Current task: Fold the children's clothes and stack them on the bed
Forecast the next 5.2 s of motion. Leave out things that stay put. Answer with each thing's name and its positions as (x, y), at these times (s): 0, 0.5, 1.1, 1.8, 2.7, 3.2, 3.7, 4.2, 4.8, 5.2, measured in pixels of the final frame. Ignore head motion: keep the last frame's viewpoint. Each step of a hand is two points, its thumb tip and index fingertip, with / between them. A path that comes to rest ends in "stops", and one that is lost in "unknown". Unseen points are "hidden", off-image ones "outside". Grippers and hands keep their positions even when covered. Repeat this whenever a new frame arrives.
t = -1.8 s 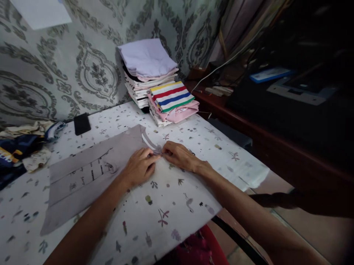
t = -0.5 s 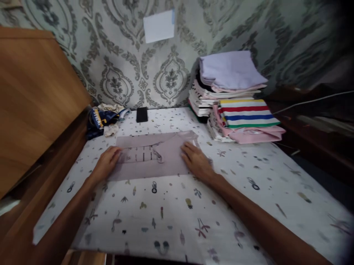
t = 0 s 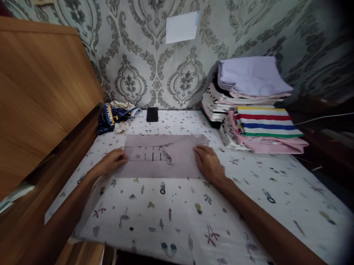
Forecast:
grey printed T-shirt: (165, 156) (166, 156) (165, 156) (165, 154) (168, 153) (180, 155) stops
left hand: (127, 159)/(123, 161) (135, 161)/(139, 153) (125, 132)/(127, 133) (127, 150)/(125, 152) (138, 128)/(138, 126) (168, 132)/(166, 133) (159, 162)/(157, 161) (159, 173)/(161, 172) (155, 148)/(158, 147) (150, 156)/(153, 152)
right hand: (196, 152)/(191, 149) (187, 155)/(183, 149) (133, 176)/(133, 175) (141, 156)/(138, 155) (139, 161)/(138, 159) (164, 166)/(167, 161) (169, 170)/(169, 160) (166, 137)/(167, 138) (163, 139)/(160, 134) (157, 149)/(157, 141)

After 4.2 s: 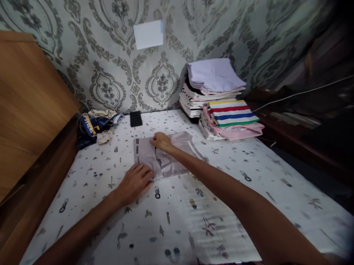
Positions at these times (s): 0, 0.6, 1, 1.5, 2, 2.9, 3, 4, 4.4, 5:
left hand: (151, 178)/(152, 177) (143, 154)/(146, 152) (139, 163)/(142, 158) (138, 189)/(147, 185) (133, 191)/(144, 181) (129, 191)/(129, 191) (134, 187)/(133, 186) (135, 140)/(136, 140) (133, 144)/(131, 144) (143, 155)/(134, 157)
right hand: (152, 140)/(153, 141) (149, 144)/(146, 139) (145, 154)/(144, 146) (143, 155)/(143, 146) (139, 157)/(139, 150) (134, 162)/(137, 151) (134, 162)/(136, 151) (135, 162)/(136, 151) (141, 151)/(138, 143) unknown

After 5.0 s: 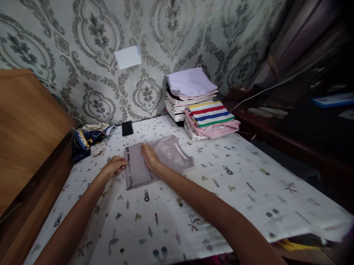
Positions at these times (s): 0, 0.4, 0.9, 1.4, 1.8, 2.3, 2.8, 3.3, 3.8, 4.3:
grey printed T-shirt: (158, 160) (167, 156) (179, 157) (188, 159) (181, 151) (174, 151) (172, 156) stops
left hand: (132, 161)/(124, 164) (154, 142)/(150, 144) (182, 141)/(178, 143) (180, 141)/(177, 141) (187, 163)/(189, 159) (183, 165)/(186, 163) (156, 137)/(154, 140) (156, 138)/(156, 139) (163, 183)/(170, 179) (160, 186)/(165, 184)

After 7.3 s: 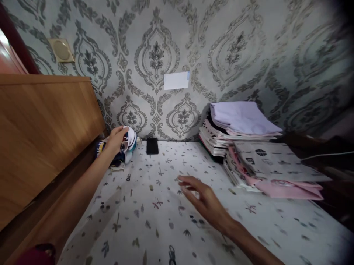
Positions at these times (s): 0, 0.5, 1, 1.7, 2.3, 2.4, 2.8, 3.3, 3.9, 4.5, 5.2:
blue and white Spider T-shirt: (128, 144) (146, 197) (172, 247) outside (188, 201) (235, 215) hidden (173, 208) (176, 214) (176, 224) (173, 205)
left hand: (130, 127)/(127, 133) (131, 137)/(122, 148) (126, 154)/(124, 155) (108, 235)/(105, 225) outside outside/(161, 262) unknown
right hand: (183, 187)/(177, 179) (161, 194)/(161, 188) (196, 189)/(193, 183) (110, 237)/(105, 225) (249, 133)/(263, 153) unknown

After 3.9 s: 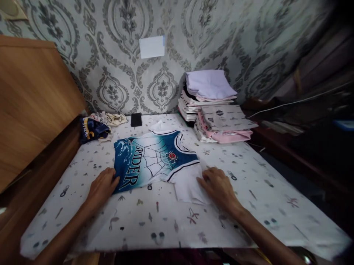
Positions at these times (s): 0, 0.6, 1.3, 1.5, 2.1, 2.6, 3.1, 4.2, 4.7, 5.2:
blue and white Spider T-shirt: (155, 160) (155, 167) (156, 160) (155, 160) (147, 161) (146, 164) (149, 157) (151, 164) stops
left hand: (119, 176)/(114, 179) (111, 157)/(107, 160) (120, 134)/(119, 132) (122, 133)/(120, 131) (120, 160)/(122, 154) (108, 182)/(103, 185) (163, 158)/(164, 151) (121, 137)/(122, 136) (117, 144)/(119, 145) (116, 147)/(121, 145)
right hand: (199, 177)/(205, 181) (192, 157)/(197, 162) (172, 122)/(172, 120) (154, 126)/(152, 123) (120, 131)/(121, 129) (124, 144)/(118, 139) (186, 179)/(179, 170) (164, 123)/(166, 121) (179, 141)/(178, 140) (181, 150)/(178, 151)

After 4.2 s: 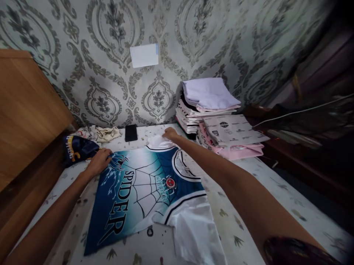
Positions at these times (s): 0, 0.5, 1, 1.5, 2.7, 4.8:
blue and white Spider T-shirt: (148, 188) (147, 191) (146, 189) (147, 191) (145, 189) (144, 179)
left hand: (111, 157)/(112, 156) (104, 169)/(107, 170) (104, 173)/(110, 169) (130, 178)/(134, 173) (119, 167)/(114, 165) unknown
right hand: (160, 137)/(162, 135) (180, 162)/(179, 161) (183, 172)/(180, 174) (167, 165)/(166, 165) (159, 156)/(157, 146) (193, 178)/(192, 171)

